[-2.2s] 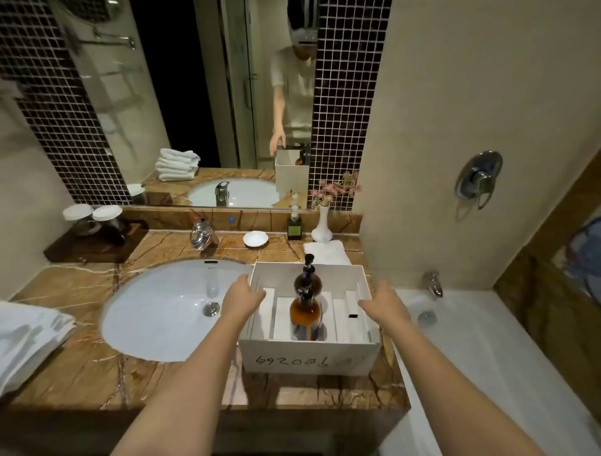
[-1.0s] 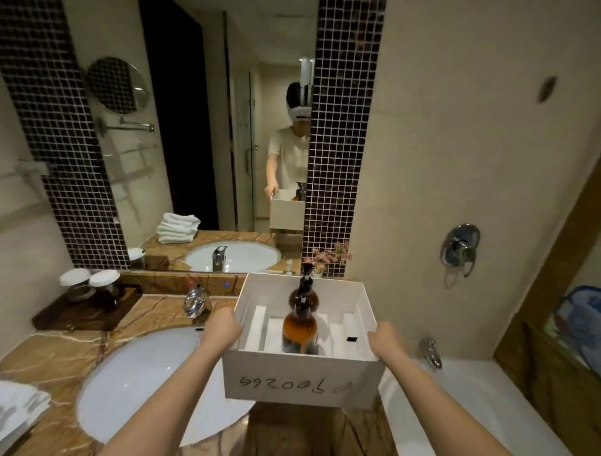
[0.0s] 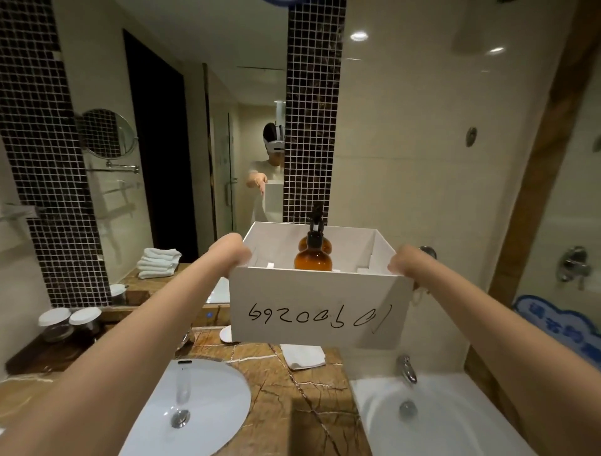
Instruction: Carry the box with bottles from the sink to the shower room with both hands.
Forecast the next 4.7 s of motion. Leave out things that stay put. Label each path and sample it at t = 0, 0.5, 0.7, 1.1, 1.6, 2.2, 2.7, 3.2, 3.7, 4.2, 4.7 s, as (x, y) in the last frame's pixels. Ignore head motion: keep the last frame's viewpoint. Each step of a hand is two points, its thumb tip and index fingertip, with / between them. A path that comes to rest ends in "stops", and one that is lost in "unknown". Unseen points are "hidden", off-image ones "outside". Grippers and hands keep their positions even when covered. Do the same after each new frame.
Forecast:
white cardboard box: (319, 285) (418, 287) (468, 292) outside hidden hidden hidden hidden hidden hidden hidden
amber pump bottle with black label: (313, 260) (413, 261) (466, 265) outside hidden hidden hidden hidden hidden hidden hidden
amber pump bottle with white label: (316, 244) (417, 244) (473, 248) outside hidden hidden hidden hidden hidden hidden hidden
left hand: (236, 257)/(242, 259) (334, 248)/(334, 245) (381, 246)/(381, 241) (496, 259)/(501, 258) outside unknown
right hand: (394, 268)/(394, 267) (518, 279)/(519, 284) (600, 295)/outside outside unknown

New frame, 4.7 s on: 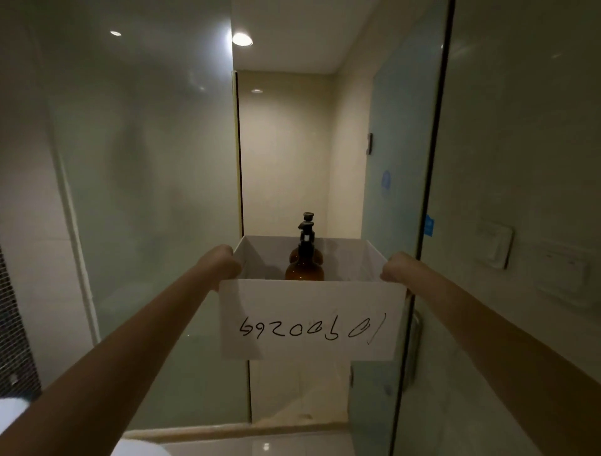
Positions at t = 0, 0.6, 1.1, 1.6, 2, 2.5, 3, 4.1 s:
white cardboard box: (311, 297) (302, 249) (298, 229) (298, 220) (300, 214) (295, 209) (284, 207) (229, 199)
amber pump bottle with black label: (304, 271) (299, 233) (296, 216) (297, 209) (299, 205) (293, 202) (282, 200) (225, 192)
amber pump bottle with white label: (306, 256) (299, 223) (297, 209) (298, 203) (300, 200) (294, 197) (283, 196) (223, 188)
left hand: (233, 272)/(235, 268) (253, 232)/(254, 231) (259, 216)/(261, 214) (266, 208)/(269, 207) (271, 205)/(273, 204) (269, 202)/(272, 201) (260, 201)/(262, 200) (213, 194)/(212, 195)
right hand: (383, 278)/(387, 281) (352, 238)/(353, 242) (338, 220)/(339, 223) (333, 214)/(333, 215) (331, 208)/(332, 211) (321, 204)/(321, 206) (307, 200)/(306, 202) (239, 191)/(237, 193)

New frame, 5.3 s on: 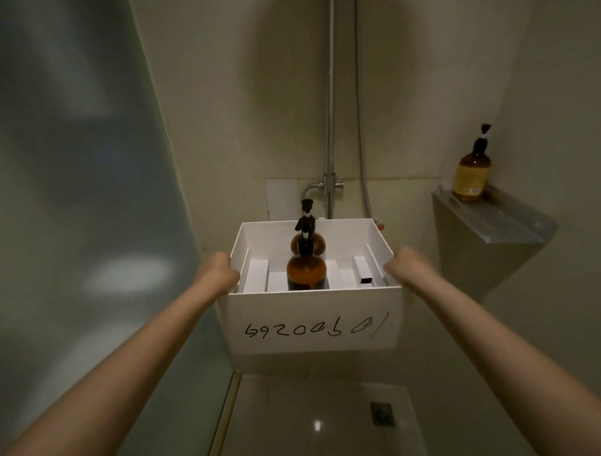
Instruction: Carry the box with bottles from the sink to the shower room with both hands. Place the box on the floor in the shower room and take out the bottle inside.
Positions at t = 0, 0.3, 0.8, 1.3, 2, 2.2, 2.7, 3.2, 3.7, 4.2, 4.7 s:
white cardboard box: (313, 287) (311, 323) (311, 383) (315, 424) outside outside outside stops
amber pump bottle with black label: (306, 271) (305, 314) (307, 380) (312, 423) outside outside outside outside outside outside outside
amber pump bottle with white label: (307, 244) (307, 287) (309, 351) (313, 396) (318, 434) (317, 439) (315, 450) (314, 453) (316, 450) (305, 455) (304, 455)
left hand: (228, 274)/(231, 272) (238, 314)/(240, 313) (254, 376)/(254, 374) (267, 420)/(267, 416) (281, 452)/(281, 451) outside outside outside/(288, 444) outside/(316, 436) outside/(304, 443) outside/(306, 445)
right hand: (394, 265)/(391, 265) (380, 308)/(381, 308) (367, 374)/(368, 372) (361, 419)/(362, 417) (357, 455)/(357, 455) outside outside outside/(341, 455) outside outside outside

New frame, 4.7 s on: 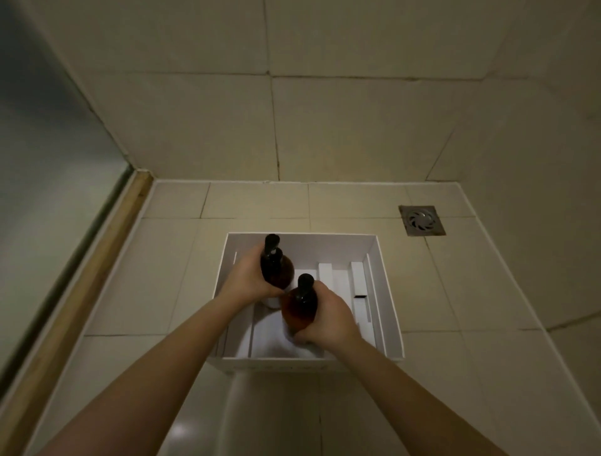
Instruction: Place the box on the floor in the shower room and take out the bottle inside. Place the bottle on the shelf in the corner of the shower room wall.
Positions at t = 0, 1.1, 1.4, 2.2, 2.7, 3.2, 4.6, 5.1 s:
amber pump bottle with black label: (300, 311) outside hidden hidden hidden hidden hidden hidden
left hand: (291, 291)/(281, 259) outside unknown

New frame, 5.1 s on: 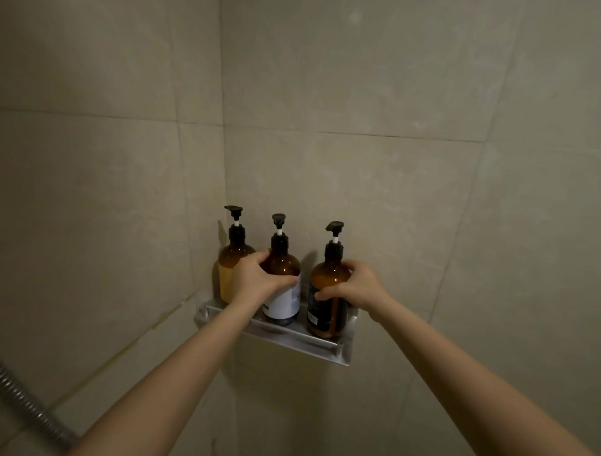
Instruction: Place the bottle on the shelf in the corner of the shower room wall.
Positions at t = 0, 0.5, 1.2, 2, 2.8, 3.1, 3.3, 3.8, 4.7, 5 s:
left hand: (298, 278)/(277, 254) (300, 278)/(281, 253) (289, 277)/(267, 251) (284, 272)/(272, 251) (283, 274)/(274, 249) (287, 268)/(272, 246) (287, 273)/(276, 253) (284, 270)/(273, 249) (283, 266)/(271, 246) (282, 266)/(272, 249)
right hand: (313, 294)/(332, 264) (315, 298)/(330, 267) (321, 290)/(344, 257) (321, 279)/(339, 263) (318, 283)/(337, 267) (318, 279)/(340, 260) (329, 288)/(330, 270) (315, 274)/(346, 257) (327, 281)/(340, 257) (324, 283)/(341, 260)

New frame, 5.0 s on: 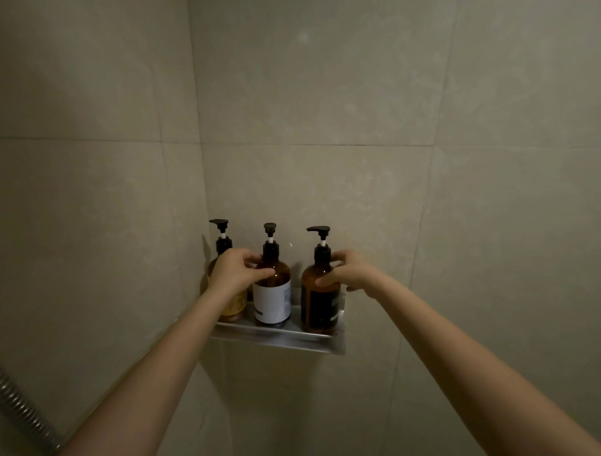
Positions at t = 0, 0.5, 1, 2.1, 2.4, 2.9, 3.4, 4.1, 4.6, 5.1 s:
left hand: (273, 271)/(260, 257) (272, 275)/(261, 255) (282, 267)/(266, 255) (276, 273)/(267, 257) (277, 274)/(268, 258) (229, 274)/(217, 250) (232, 268)/(218, 249) (232, 272)/(223, 251) (233, 269)/(221, 251) (240, 269)/(226, 253)

